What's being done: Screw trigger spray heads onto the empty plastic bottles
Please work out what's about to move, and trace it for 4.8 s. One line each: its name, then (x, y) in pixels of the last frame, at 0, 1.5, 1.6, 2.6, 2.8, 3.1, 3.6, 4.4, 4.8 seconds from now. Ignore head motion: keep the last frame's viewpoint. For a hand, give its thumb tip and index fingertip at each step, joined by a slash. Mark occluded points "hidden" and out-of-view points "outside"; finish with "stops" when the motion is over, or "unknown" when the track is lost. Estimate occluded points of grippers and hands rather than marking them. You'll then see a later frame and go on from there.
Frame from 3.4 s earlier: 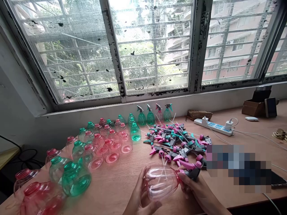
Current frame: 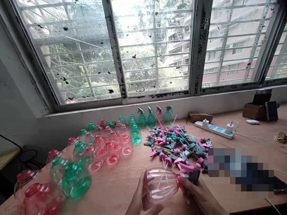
left hand: (157, 207)/(145, 169) (157, 206)/(148, 169) (157, 205)/(147, 168) (157, 202)/(146, 168) (157, 206)/(144, 168) (156, 199)/(145, 168) (156, 200)/(145, 167) (158, 206)/(146, 168) (159, 208)/(147, 169)

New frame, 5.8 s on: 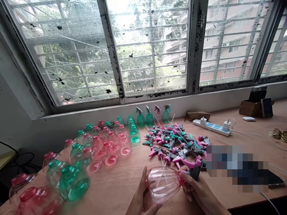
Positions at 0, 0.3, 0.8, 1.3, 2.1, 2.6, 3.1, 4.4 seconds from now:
left hand: (158, 205)/(144, 167) (158, 209)/(146, 169) (154, 200)/(144, 167) (156, 200)/(144, 168) (155, 204)/(145, 169) (155, 203)/(146, 168) (156, 205)/(144, 168) (157, 205)/(145, 168)

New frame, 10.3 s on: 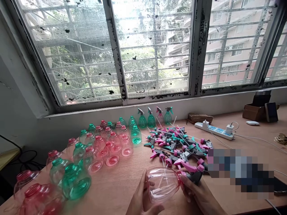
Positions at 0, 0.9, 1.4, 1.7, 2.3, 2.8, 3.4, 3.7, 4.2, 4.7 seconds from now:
left hand: (158, 207)/(146, 170) (157, 211)/(146, 168) (158, 209)/(146, 168) (158, 206)/(146, 168) (155, 201)/(145, 169) (155, 201)/(144, 168) (156, 204)/(144, 168) (155, 198)/(147, 169) (154, 214)/(142, 168) (157, 205)/(148, 169)
right hand: (182, 174)/(178, 174) (181, 174)/(182, 186) (182, 174)/(179, 178) (182, 174)/(182, 186) (181, 176)/(181, 183) (179, 177)/(180, 184) (179, 177)/(180, 185) (180, 175)/(181, 184) (181, 176)/(183, 189) (179, 176)/(178, 184)

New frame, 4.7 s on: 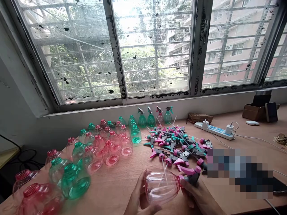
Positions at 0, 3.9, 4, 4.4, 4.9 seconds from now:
translucent pink plastic bottle: (162, 185) (178, 116) stops
pink and grey trigger spray head: (192, 178) (178, 107) stops
translucent pink plastic bottle: (111, 153) (115, 163) (126, 173) (150, 185) (152, 183)
pink and grey trigger spray head: (157, 152) (157, 152) (157, 152) (157, 152) (177, 132)
left hand: (157, 205)/(148, 169) (119, 157)/(124, 154) (129, 168)/(132, 159) (156, 186)/(141, 168) (159, 190)/(144, 169)

